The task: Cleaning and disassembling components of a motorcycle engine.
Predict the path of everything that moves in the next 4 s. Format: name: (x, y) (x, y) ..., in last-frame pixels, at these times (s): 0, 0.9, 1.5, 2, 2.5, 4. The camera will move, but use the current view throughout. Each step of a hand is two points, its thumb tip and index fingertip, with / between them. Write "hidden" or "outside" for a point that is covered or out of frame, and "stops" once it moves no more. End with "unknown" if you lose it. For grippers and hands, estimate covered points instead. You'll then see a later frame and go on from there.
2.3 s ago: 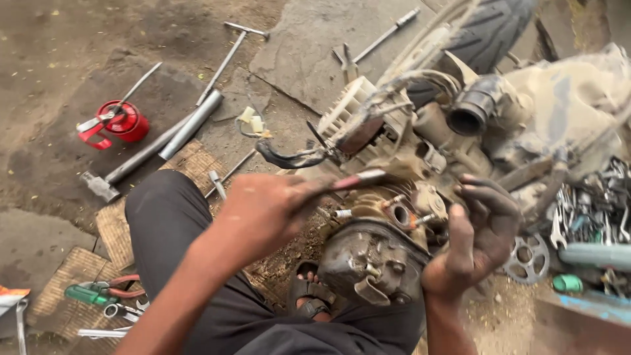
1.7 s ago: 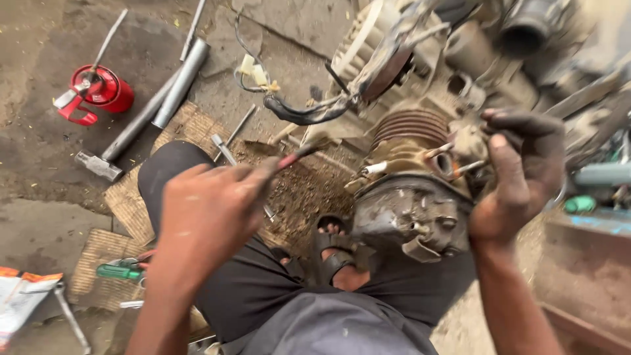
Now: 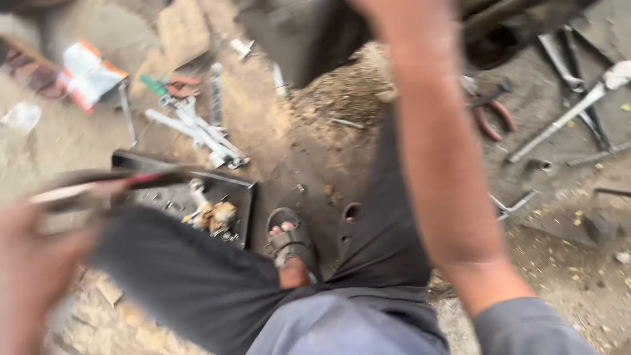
red-handled paintbrush: hidden (270, 176) (268, 173) (274, 201) stops
small sliding T-handle socket wrench: (243, 47) (243, 47) (243, 47) (243, 47) (243, 47) (216, 77)
right hand: (26, 105)/outside (331, 153)/(323, 145) (448, 73)/(441, 56) unknown

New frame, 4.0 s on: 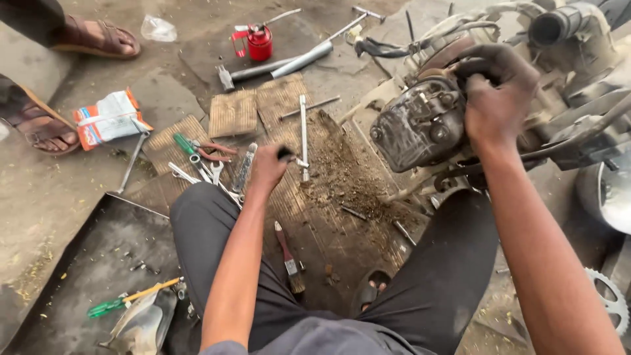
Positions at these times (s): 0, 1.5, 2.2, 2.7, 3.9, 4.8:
small sliding T-handle socket wrench: (296, 161) (323, 185) (345, 210) (347, 212) (301, 221) (325, 217)
left hand: (292, 156)/(292, 153) (316, 180)/(336, 169) (346, 220)/(348, 206) (328, 246)/(359, 225) (299, 207)/(314, 199) (298, 202)/(319, 195)
right hand: (481, 82)/(469, 58) (340, 224)/(363, 186) (352, 229)/(331, 229) (339, 249)/(338, 253) (321, 257)/(318, 244) (348, 245)/(345, 261)

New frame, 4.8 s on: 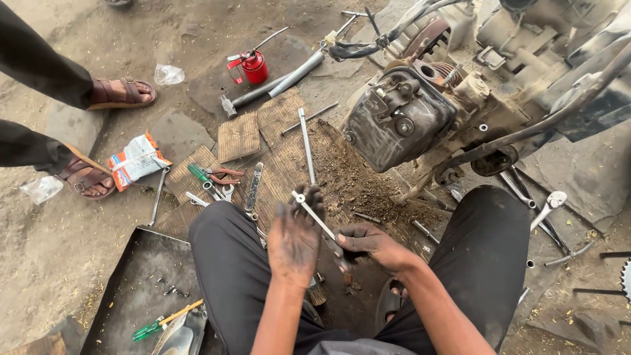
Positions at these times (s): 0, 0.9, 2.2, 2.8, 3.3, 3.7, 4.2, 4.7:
small sliding T-handle socket wrench: (312, 212) (335, 144) (329, 146) (327, 158) (335, 158) (376, 139) (377, 139) (383, 137)
left hand: (276, 200)/(301, 190) (326, 147)/(331, 141) (330, 150)/(323, 141) (314, 137)/(319, 148) (331, 140)/(334, 152) (383, 156)/(377, 134) (379, 161)/(378, 132) (386, 146)/(375, 134)
right hand: (337, 238)/(339, 254) (333, 236)/(333, 224) (324, 148)/(301, 156) (340, 169)/(329, 184) (362, 180)/(334, 188) (349, 184)/(331, 179) (360, 177)/(335, 167) (382, 174)/(369, 195)

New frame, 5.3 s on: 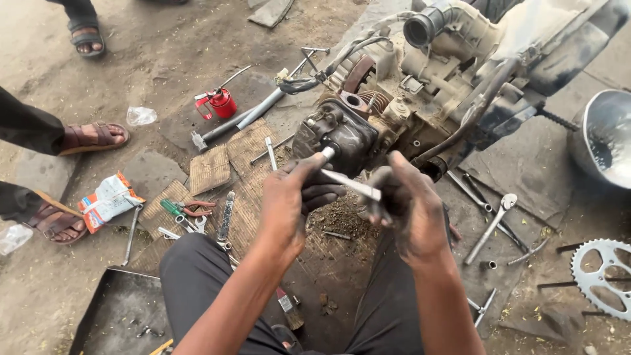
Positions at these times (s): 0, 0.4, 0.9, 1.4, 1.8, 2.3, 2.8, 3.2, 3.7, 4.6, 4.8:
small sliding T-handle socket wrench: (337, 173) (319, 162) (324, 156) (332, 165) (338, 156) (329, 161) (334, 164) (323, 171) (321, 168) (313, 162) (312, 164)
valve cover bolt: (332, 149) (331, 157) (333, 151) (327, 150) (332, 152) (338, 155) (343, 157) (337, 157) (336, 156) (325, 153) (325, 153)
left hand: (313, 156)/(323, 162) (304, 174)/(311, 154) (305, 175)/(318, 149) (309, 150)/(329, 153) (324, 162)/(325, 163) (327, 178)/(325, 152) (325, 177)/(327, 158) (326, 158)/(318, 142) (308, 172)/(317, 158) (295, 162)/(311, 163) (297, 162)/(309, 165)
right hand: (402, 159)/(369, 190) (393, 152)/(379, 161) (382, 167)/(366, 180) (370, 199)/(368, 162) (352, 146)/(352, 138) (326, 165)/(333, 159) (327, 211)/(328, 195) (310, 210)/(307, 192) (342, 187)/(324, 197) (298, 206)/(292, 200) (299, 185)/(276, 190)

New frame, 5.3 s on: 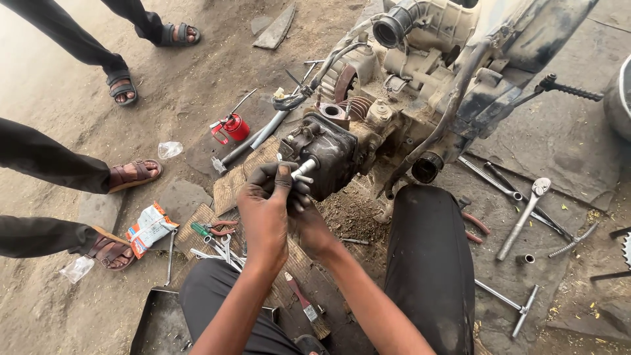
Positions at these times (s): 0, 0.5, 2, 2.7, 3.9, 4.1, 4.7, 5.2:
small sliding T-handle socket wrench: (302, 172) (308, 166) (307, 168) (309, 168) (310, 172) (309, 171) (310, 177) (333, 226)
left hand: (286, 168)/(293, 170) (304, 172)/(296, 170) (289, 164)/(305, 179) (303, 179)/(298, 164) (292, 169)/(286, 160) (288, 171)/(305, 174) (292, 210)/(263, 178) (303, 223)/(320, 197)
right hand: (287, 202)/(281, 195) (305, 196)/(292, 199) (311, 194)/(313, 171) (317, 175)/(322, 163) (339, 186)/(337, 172) (316, 220)/(312, 188) (325, 202)/(319, 198) (325, 228)/(325, 217)

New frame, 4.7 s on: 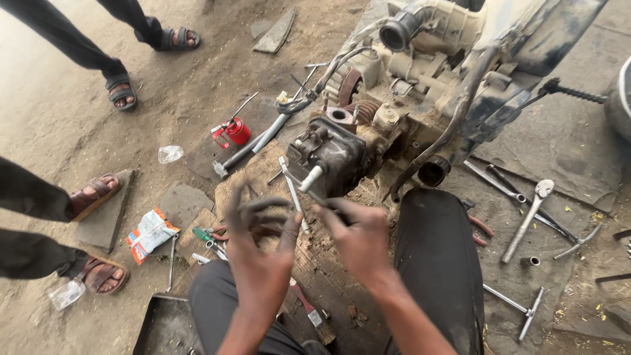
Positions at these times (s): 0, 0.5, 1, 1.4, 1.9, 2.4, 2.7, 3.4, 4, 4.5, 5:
small sliding T-handle socket wrench: (309, 183) (333, 233) (289, 234) (281, 229) stops
valve cover bolt: (319, 168) (320, 167) (308, 169) (298, 161) (298, 165) (313, 161) (307, 161) (317, 161) (303, 169) (305, 164) (307, 160)
left hand: (292, 216)/(263, 184) (302, 230)/(320, 203) (293, 241)/(293, 231) (285, 237)/(288, 225) stops
right hand: (323, 208)/(318, 204) (324, 234)/(324, 223) (308, 180)/(315, 165) (303, 182)/(295, 162) (300, 179)/(289, 161) (311, 171)/(309, 152) (309, 173)/(294, 157) (313, 163)/(313, 154) (304, 169)/(279, 144) (308, 166)/(281, 137) (311, 164)/(291, 139)

